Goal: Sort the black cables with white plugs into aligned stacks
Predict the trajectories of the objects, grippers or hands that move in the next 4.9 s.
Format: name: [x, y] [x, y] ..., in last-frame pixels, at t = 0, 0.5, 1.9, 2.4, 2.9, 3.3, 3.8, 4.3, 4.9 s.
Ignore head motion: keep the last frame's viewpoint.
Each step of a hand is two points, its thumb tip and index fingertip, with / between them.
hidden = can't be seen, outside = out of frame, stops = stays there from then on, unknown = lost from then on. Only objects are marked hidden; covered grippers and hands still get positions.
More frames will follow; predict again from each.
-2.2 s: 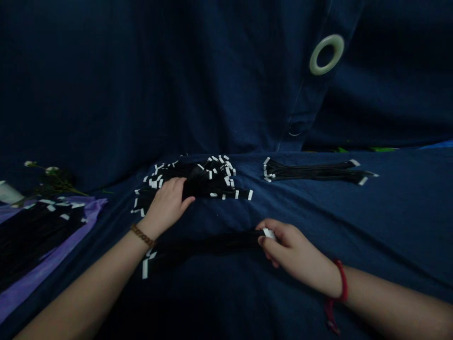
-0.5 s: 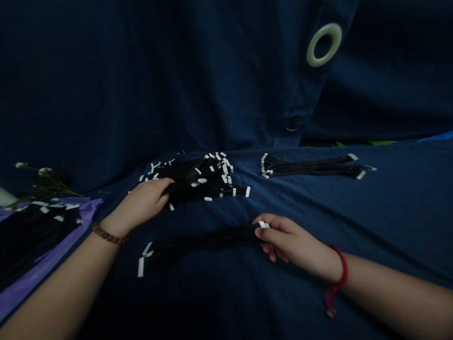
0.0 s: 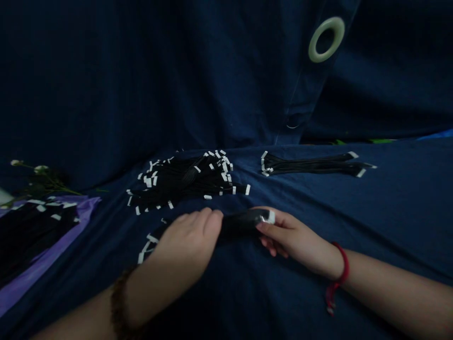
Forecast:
bundle of black cables with white plugs: [221, 230] [227, 232] [225, 234] [225, 232] [222, 233] [223, 236] [223, 233] [225, 234] [231, 233]
left hand: [205, 224]/[214, 213] [214, 241]/[226, 231] [222, 249]/[219, 233] [216, 242]/[221, 226] [209, 242]/[216, 230] [211, 242]/[218, 232] [223, 246]/[222, 232] [227, 252]/[227, 223] [227, 242]/[238, 220]
right hand: [252, 225]/[244, 216] [256, 239]/[241, 216] [257, 231]/[246, 220] [264, 234]/[259, 221] [266, 254]/[261, 224] [276, 237]/[271, 222] [285, 233]/[269, 222] [279, 232]/[264, 218] [270, 235]/[259, 222]

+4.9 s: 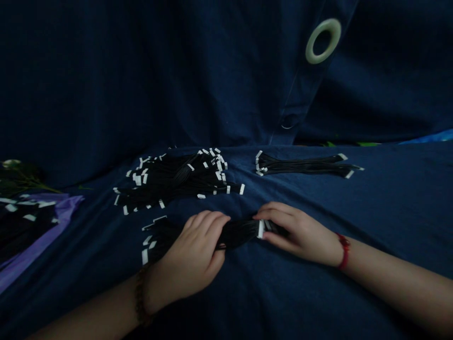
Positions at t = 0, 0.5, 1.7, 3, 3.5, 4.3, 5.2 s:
bundle of black cables with white plugs: [225, 234] [194, 237] [211, 232] [199, 223] [213, 229] [200, 226] [216, 225]
left hand: [220, 243]/[232, 220] [245, 245]/[252, 221] [245, 244]/[241, 224] unknown
right hand: [264, 236]/[253, 223] [264, 241]/[253, 217] [274, 246]/[265, 228] [274, 241]/[262, 227] [273, 234]/[262, 222] [284, 232]/[268, 222] [277, 231]/[279, 228]

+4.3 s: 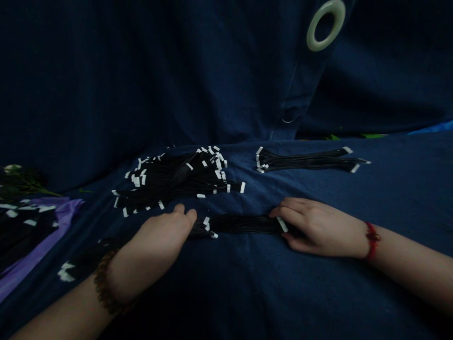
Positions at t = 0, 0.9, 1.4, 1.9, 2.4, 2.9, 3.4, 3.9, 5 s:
bundle of black cables with white plugs: [200, 228] [216, 226] [221, 223] [219, 215] [234, 220] [209, 225] [236, 224] [227, 220] [222, 232]
left hand: [176, 224]/[192, 224] [244, 237]/[227, 214] [255, 232]/[242, 215] [212, 207]/[220, 196] [212, 222]/[223, 208] [250, 224]/[254, 217] [222, 220]/[232, 214] [209, 233]/[216, 203] [208, 234]/[220, 213]
right hand: [287, 231]/[270, 221] [279, 230]/[282, 227] [276, 253]/[266, 227] [285, 235]/[271, 222] [285, 235]/[272, 222] [281, 242]/[270, 218] [284, 232]/[277, 221] [281, 220]/[273, 210] [229, 243]/[218, 201]

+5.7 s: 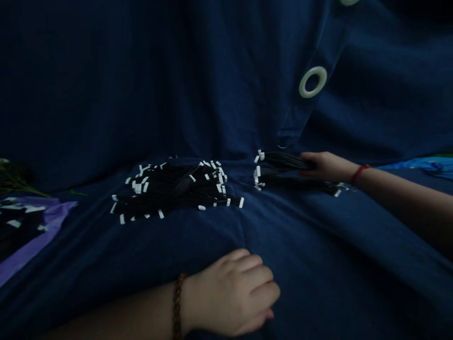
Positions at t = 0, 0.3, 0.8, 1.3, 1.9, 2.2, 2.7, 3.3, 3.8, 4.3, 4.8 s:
bundle of black cables with white plugs: [297, 164] [296, 178] [291, 178] [291, 178] [302, 179] [303, 183] [302, 182] hidden hidden hidden hidden
bundle of black cables with white plugs: hidden hidden hidden hidden hidden hidden [182, 193] [186, 200] [194, 201] [177, 211] [186, 208]
left hand: [275, 320]/[272, 301] [271, 315]/[269, 297] [269, 312]/[269, 295] [268, 311]/[269, 295] [269, 313]/[269, 296] [249, 269]/[252, 258] [177, 183]/[174, 176] [189, 208]/[192, 206] [191, 203]/[197, 197] [215, 216]/[217, 213] [204, 214]/[215, 198]
right hand: [298, 175]/[297, 171] [297, 186]/[294, 183] [287, 181]/[284, 177] [284, 188]/[274, 172] [260, 182]/[259, 174] [262, 183]/[262, 170] [260, 191]/[261, 168] [232, 203]/[231, 201] [233, 200]/[230, 190] [215, 227]/[215, 212] [229, 211]/[228, 202]

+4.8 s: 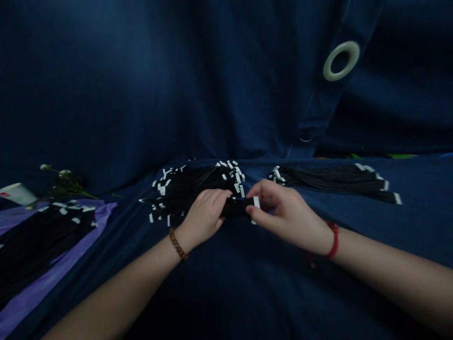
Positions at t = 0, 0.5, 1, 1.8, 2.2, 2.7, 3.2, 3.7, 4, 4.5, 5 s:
bundle of black cables with white plugs: [205, 208] [213, 190] [239, 239] [243, 247] [253, 251] [255, 250] [257, 255] [250, 252] [245, 249] [249, 246] [247, 240]
left hand: [223, 213]/[233, 197] [190, 187]/[196, 179] [201, 242]/[209, 235] [200, 195]/[206, 190] [238, 238]/[244, 239] [240, 244]/[247, 245] [255, 247]/[266, 241] [246, 227]/[250, 227] [202, 193]/[211, 173] [286, 222]/[280, 223] [305, 239]/[290, 219]
right hand: [248, 210]/[247, 201] [269, 201]/[264, 198] [308, 249]/[286, 234] [306, 253]/[288, 221] [302, 248]/[288, 223] [307, 240]/[296, 236] [302, 222]/[301, 231] [301, 222]/[302, 229] [299, 222]/[300, 225] [309, 208]/[297, 218] [307, 219]/[296, 221]

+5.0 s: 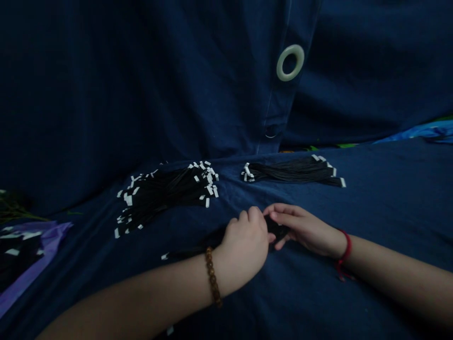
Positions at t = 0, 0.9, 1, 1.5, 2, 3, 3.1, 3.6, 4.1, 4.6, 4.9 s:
bundle of black cables with white plugs: [218, 242] [210, 227] [211, 229] [215, 235] [228, 237] [257, 245] [249, 252] [227, 269] [218, 296] [263, 150] [285, 157]
left hand: [270, 231]/[258, 214] [194, 222]/[207, 214] [192, 222]/[208, 213] [198, 221]/[208, 217] [206, 232]/[215, 225] [235, 263]/[227, 184] [235, 249]/[198, 173] [234, 245]/[207, 189] [199, 217]/[187, 269] [239, 233]/[238, 209] [249, 258]/[256, 244]
right hand: [268, 213]/[262, 215] [284, 235]/[272, 228] [282, 239]/[272, 232] [284, 250]/[272, 231] [239, 242]/[213, 207] [234, 268]/[249, 264] [225, 271]/[244, 274] [219, 287]/[218, 248] [195, 323]/[229, 337] [264, 160]/[271, 168] [282, 151]/[286, 154]

